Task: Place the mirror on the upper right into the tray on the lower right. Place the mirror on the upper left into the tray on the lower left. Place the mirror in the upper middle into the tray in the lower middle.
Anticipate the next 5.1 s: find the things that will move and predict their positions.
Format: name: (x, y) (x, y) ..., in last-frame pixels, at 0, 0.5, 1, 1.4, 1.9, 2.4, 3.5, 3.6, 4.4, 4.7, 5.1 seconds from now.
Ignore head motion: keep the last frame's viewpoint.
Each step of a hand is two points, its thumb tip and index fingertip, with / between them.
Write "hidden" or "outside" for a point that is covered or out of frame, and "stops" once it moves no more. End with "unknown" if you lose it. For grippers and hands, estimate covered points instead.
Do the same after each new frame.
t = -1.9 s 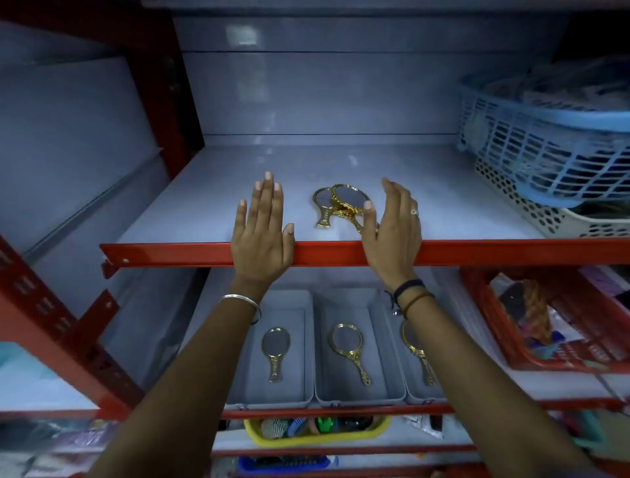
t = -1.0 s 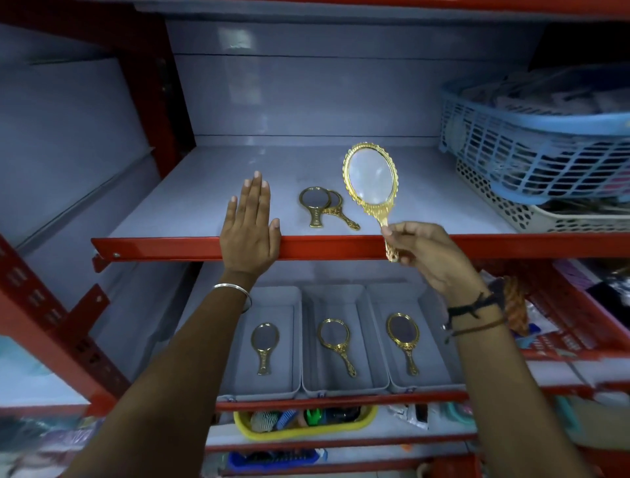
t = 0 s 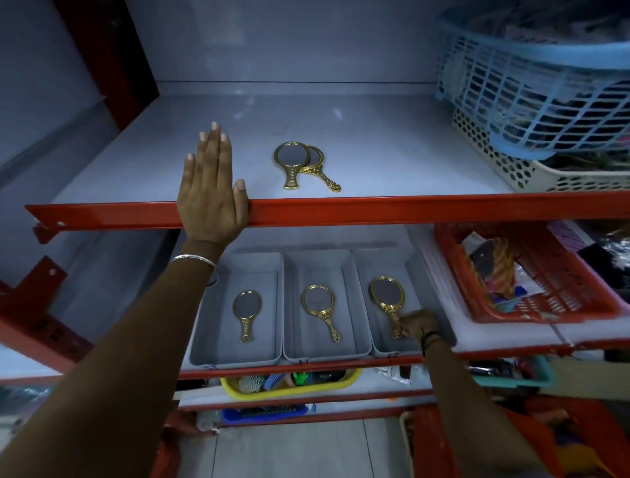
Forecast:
small oval gold hand mirror: (291, 162) (291, 162) (291, 162) (291, 162) (280, 163) (272, 225) (242, 313) stops
round gold hand mirror: (316, 166) (316, 166) (314, 161) (319, 166) (307, 166) (290, 167) (282, 162) (300, 163) (321, 169) (322, 282) (318, 304)
left hand: (236, 173)/(215, 133) (236, 178)/(217, 136) (238, 179)/(219, 137) (237, 179)/(221, 138) (237, 179)/(218, 138) (220, 178)/(204, 138) stops
right hand: (394, 314)/(406, 329) (341, 156)/(341, 169) (323, 168)/(330, 170) (320, 183)/(332, 179) (287, 169)/(289, 167) (274, 257)/(275, 260) (293, 161)/(301, 164) (312, 167)/(328, 160) (325, 210)/(323, 215) (326, 310)/(325, 312) (322, 316)/(327, 324)

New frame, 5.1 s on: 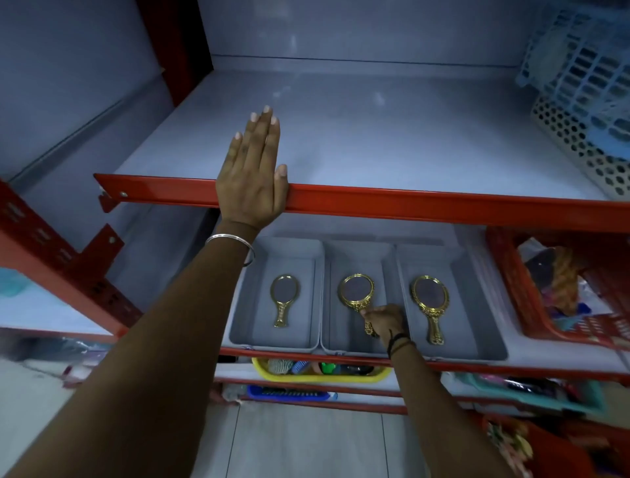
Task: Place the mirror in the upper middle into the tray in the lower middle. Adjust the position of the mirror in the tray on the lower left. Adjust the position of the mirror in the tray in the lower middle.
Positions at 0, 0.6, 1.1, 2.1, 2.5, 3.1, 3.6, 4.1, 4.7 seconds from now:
left hand: (280, 159)/(267, 118) (279, 215)/(278, 174) (262, 292)/(268, 283) (275, 306)/(277, 294) (275, 303)/(278, 295) (275, 301)/(275, 290) (275, 272)/(275, 274) (360, 315)/(361, 319) (351, 319)/(352, 322)
right hand: (361, 311)/(365, 319) (326, 299)/(325, 299) (293, 302)/(285, 305) (283, 305)/(284, 292) (282, 309)/(289, 291) (280, 306)/(290, 290) (303, 290)/(307, 282) (376, 310)/(375, 321) (368, 319)/(362, 324)

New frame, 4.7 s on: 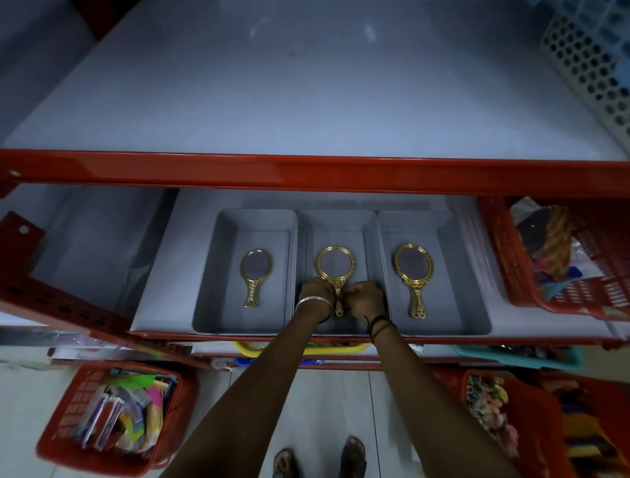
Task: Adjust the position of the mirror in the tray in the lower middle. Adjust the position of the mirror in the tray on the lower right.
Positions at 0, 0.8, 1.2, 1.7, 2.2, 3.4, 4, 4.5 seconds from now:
left hand: (328, 297)/(330, 299) (314, 266)/(315, 262) (318, 265)/(316, 265) (317, 266)/(316, 265) (317, 268)/(317, 266) (412, 298)/(406, 293) (414, 288)/(409, 290) (417, 294)/(410, 291)
right hand: (346, 295)/(340, 301) (357, 276)/(346, 280) (352, 274)/(346, 277) (357, 272)/(349, 269) (359, 273)/(350, 268) (432, 295)/(438, 300) (429, 295)/(434, 294) (430, 294)/(431, 294)

